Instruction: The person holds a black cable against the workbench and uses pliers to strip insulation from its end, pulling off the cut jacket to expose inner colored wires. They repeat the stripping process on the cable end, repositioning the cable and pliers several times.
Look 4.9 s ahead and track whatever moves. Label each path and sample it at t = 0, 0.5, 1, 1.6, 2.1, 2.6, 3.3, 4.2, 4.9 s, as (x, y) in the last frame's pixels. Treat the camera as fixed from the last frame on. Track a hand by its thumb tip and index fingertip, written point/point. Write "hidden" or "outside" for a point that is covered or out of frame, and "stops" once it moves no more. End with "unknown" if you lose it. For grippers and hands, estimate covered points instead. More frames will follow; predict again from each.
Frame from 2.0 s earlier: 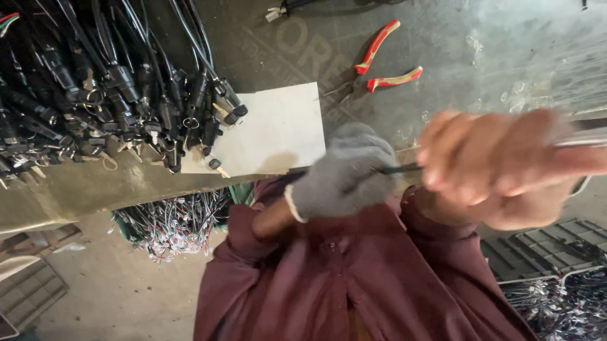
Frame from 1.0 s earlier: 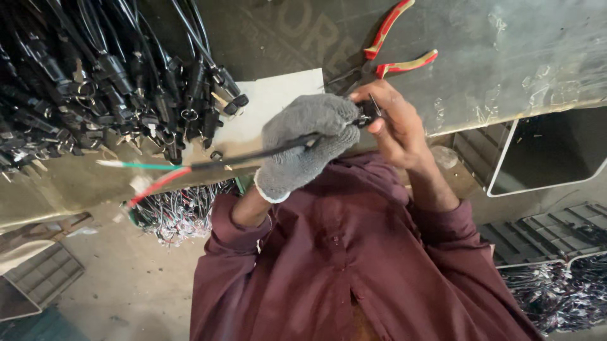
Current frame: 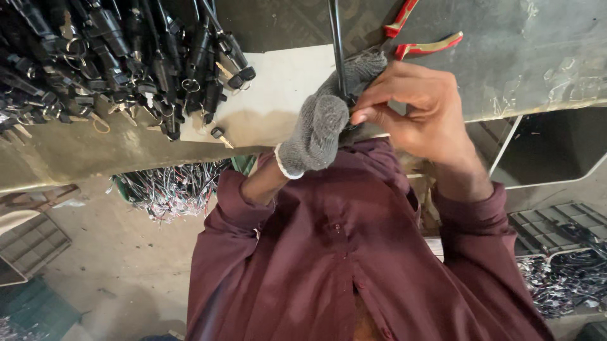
red and yellow long-nose pliers: (396, 44) (413, 45) (415, 83) (407, 104) (415, 41) (419, 17) stops
black cable with ignition switch: (340, 66) (325, 60) (332, 61) (362, 79) (326, 59) (272, 80) (287, 103) (321, 44) (346, 40)
left hand: (346, 107)/(351, 83) (320, 82)/(351, 44) (332, 93)/(340, 64) (347, 101)/(381, 98) (319, 90)/(343, 76) (318, 89)/(314, 74) (351, 113)/(327, 75) (363, 115)/(363, 81) (357, 101)/(362, 85)
right hand: (359, 115)/(363, 108) (397, 73)/(426, 31) (431, 79)/(418, 51) (384, 81)/(430, 92) (373, 68)/(419, 16) (361, 104)/(355, 81) (354, 103)/(364, 76) (364, 106)/(347, 96) (360, 97)/(354, 83)

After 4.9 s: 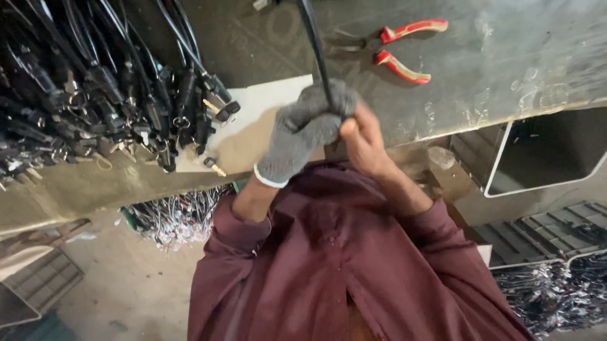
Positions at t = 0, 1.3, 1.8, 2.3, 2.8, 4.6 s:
red and yellow long-nose pliers: (383, 46) (358, 124) (358, 132) (357, 134) (366, 143) (361, 68)
black cable with ignition switch: (322, 71) (367, 100) (358, 103) (354, 101) (370, 111) hidden
left hand: (336, 125)/(340, 110) (327, 178)/(321, 132) (335, 148)/(323, 104) (341, 154)/(316, 117) (338, 150)/(321, 115) (369, 113)/(340, 63)
right hand: (342, 119)/(336, 107) (345, 124)/(357, 110) (342, 134)/(353, 113) (349, 139)/(358, 117) (356, 141)/(372, 132) outside

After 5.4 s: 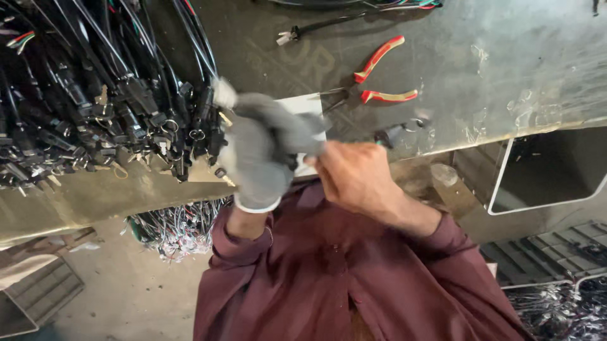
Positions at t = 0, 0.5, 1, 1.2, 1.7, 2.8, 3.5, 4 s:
red and yellow long-nose pliers: (364, 86) (364, 86) (364, 86) (364, 86) (364, 86) (364, 86) (364, 86) (363, 134)
black cable with ignition switch: (315, 149) (399, 210) (312, 97) (272, 132) (276, 136) (301, 148) (313, 90) (372, 126)
left hand: (252, 127)/(276, 109) (382, 221)/(383, 204) (314, 146)/(328, 130) (327, 139)/(321, 121) (343, 162)/(333, 140) (341, 172)/(347, 148) (312, 122)/(317, 106) (353, 177)/(334, 117)
right hand: (318, 159)/(327, 145) (397, 226)/(426, 197) (339, 131)/(331, 114) (344, 149)/(344, 132) (355, 154)/(345, 125) (341, 162)/(327, 154) (352, 123)/(369, 66) (350, 134)/(358, 115)

